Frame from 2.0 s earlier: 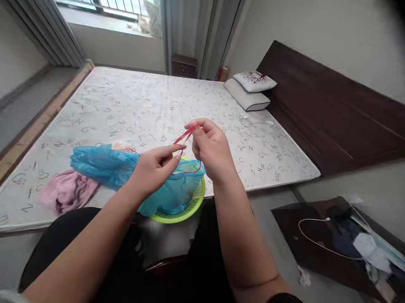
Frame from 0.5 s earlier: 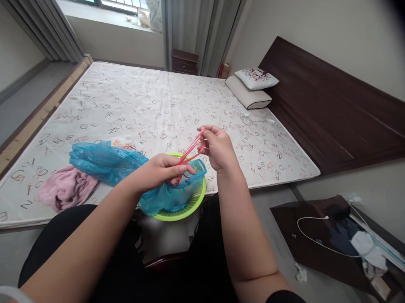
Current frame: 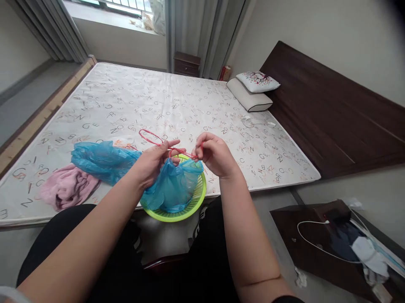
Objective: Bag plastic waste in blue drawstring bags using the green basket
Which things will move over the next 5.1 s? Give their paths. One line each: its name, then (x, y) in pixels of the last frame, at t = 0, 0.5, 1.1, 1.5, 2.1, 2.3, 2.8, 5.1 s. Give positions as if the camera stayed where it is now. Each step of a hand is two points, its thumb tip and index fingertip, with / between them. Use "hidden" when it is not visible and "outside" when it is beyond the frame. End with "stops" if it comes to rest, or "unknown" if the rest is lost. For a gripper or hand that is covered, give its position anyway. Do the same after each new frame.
blue drawstring bag: (172, 187) (172, 187) (172, 186) (175, 185) (175, 174) (175, 175) (171, 179) (126, 149)
pink towel: (68, 187) (68, 187) (68, 187) (68, 187) (68, 187) (68, 187) (68, 187) (19, 198)
left hand: (171, 140)/(179, 141) (170, 143)/(176, 146) (173, 143)/(177, 147) (173, 150)/(177, 146) (159, 139)/(166, 144) (152, 142)/(155, 151) (159, 164)/(153, 145) (45, 188)/(41, 184)
right hand: (200, 146)/(199, 145) (192, 151)/(185, 150) (176, 155)/(176, 144) (178, 144)/(174, 146) (227, 125)/(224, 131) (231, 130)/(230, 134) (181, 169)/(179, 148) (202, 224)/(199, 217)

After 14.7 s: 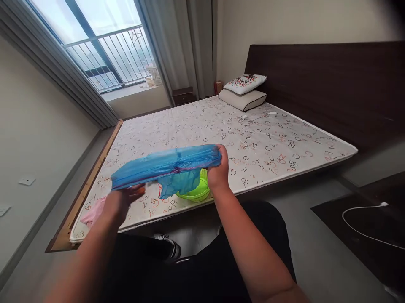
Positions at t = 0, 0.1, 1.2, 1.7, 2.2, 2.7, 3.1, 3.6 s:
blue drawstring bag: (171, 167) (179, 165) (194, 164) (190, 181) (192, 185) (192, 186) (192, 191) (193, 195)
left hand: (137, 174)/(140, 168) (154, 169)/(158, 166) (168, 168)/(167, 168) (164, 181)/(166, 181) (171, 190)/(169, 189) (168, 188)/(164, 179) (165, 187)/(165, 185) (166, 186)/(167, 190)
right hand: (207, 155)/(206, 147) (207, 154)/(204, 149) (219, 156)/(222, 155) (214, 170)/(215, 172) (219, 173)/(220, 170) (213, 168)/(211, 162) (211, 170)/(208, 170) (207, 170)/(206, 169)

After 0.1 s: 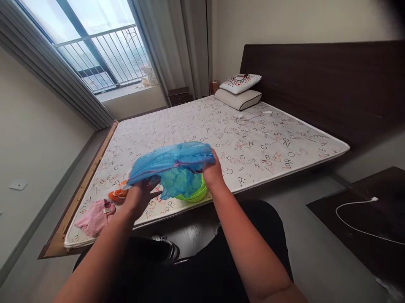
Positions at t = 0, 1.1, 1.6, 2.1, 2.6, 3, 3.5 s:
blue drawstring bag: (174, 167) (190, 165) (187, 182) (189, 186) (188, 187) (188, 192) (189, 196)
green plastic basket: (192, 188) (192, 188) (192, 188) (192, 188) (192, 188) (187, 192) (190, 196)
left hand: (148, 171)/(153, 168) (163, 170)/(163, 169) (160, 182)/(162, 183) (167, 192)/(165, 191) (164, 189)/(160, 181) (161, 189)/(162, 186) (162, 188)/(163, 192)
right hand: (202, 154)/(199, 150) (214, 156)/(217, 155) (209, 170)/(211, 172) (216, 173)/(216, 170) (209, 168)/(207, 162) (207, 170)/(205, 170) (203, 171)/(202, 170)

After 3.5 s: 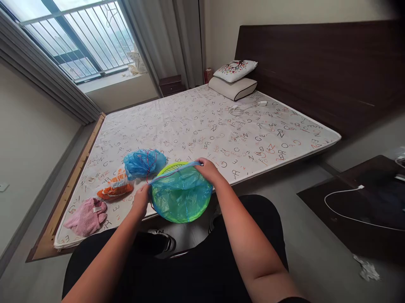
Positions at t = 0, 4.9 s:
blue drawstring bag: (181, 192) (179, 175)
green plastic basket: (181, 193) (177, 179)
orange and white plastic package: (115, 187) (183, 183)
left hand: (151, 185)/(153, 189) (164, 177)/(166, 171)

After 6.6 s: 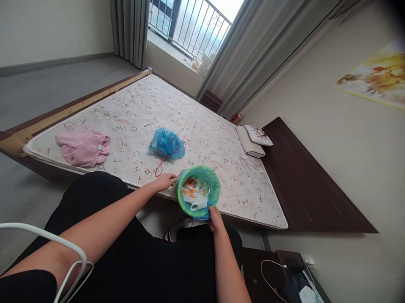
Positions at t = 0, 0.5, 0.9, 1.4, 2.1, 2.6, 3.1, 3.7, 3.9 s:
blue drawstring bag: (199, 191) (195, 194) (194, 185) (186, 187) (187, 181) (191, 179) (192, 173) (183, 183) (181, 177)
green plastic basket: (197, 192) (195, 196) (193, 187) (184, 188) (182, 178) stops
orange and white plastic package: (194, 194) (193, 198) (191, 194) (186, 197) (187, 188) (191, 184) hidden hidden hidden
left hand: (179, 182)/(178, 182) (178, 176)/(177, 176) (184, 176)/(186, 175) (186, 183)/(189, 176) (182, 162)/(180, 151) (180, 171)/(184, 162) (167, 149)/(166, 139) (190, 159)/(201, 157) (181, 145)/(191, 141)
right hand: (206, 207)/(206, 203) (207, 207)/(206, 204) (202, 204)/(202, 202) (191, 206)/(191, 205) (202, 188)/(204, 189) (214, 170)/(216, 168) (245, 167)/(248, 166) (177, 170)/(181, 162) (178, 171)/(180, 171)

